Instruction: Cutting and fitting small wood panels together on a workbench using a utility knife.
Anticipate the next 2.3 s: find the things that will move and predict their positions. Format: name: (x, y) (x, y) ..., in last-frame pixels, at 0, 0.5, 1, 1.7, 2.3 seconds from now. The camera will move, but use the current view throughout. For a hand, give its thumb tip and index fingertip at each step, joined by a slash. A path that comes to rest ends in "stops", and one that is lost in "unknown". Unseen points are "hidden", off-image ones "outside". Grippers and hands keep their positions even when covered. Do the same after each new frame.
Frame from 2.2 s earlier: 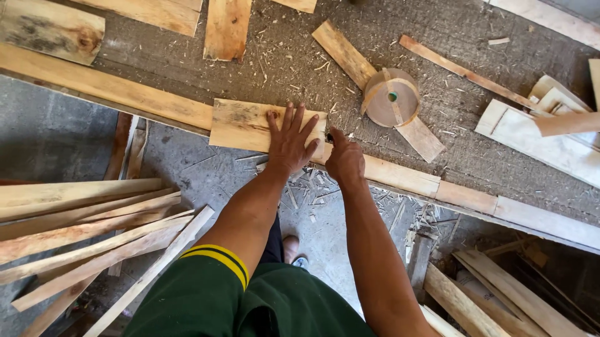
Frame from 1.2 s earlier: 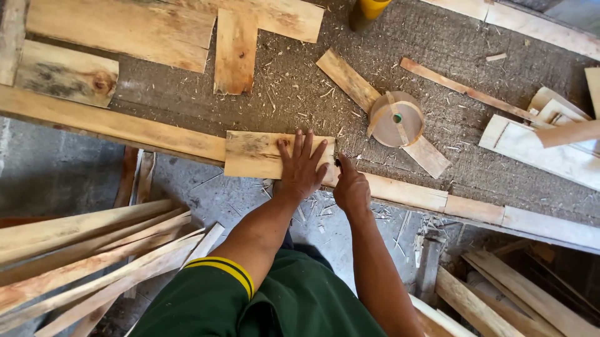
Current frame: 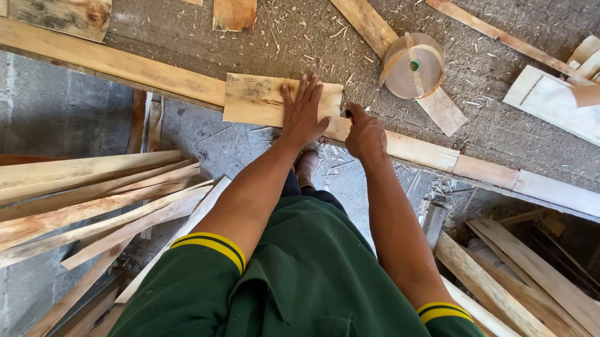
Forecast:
small wood panel with a dark knot: (283, 103) (277, 102) (261, 96) (248, 99) (258, 57)
red utility knife: (350, 113) (344, 112) (321, 86) (295, 82) (290, 58)
left hand: (328, 121)/(319, 84) (307, 111)/(303, 78) (232, 97)/(207, 61) (226, 119)/(217, 64) (198, 49)/(202, 47)
right hand: (354, 127)/(352, 105) (347, 125)/(348, 104) (317, 97)/(325, 89) (294, 82)/(302, 72) (287, 59)/(289, 59)

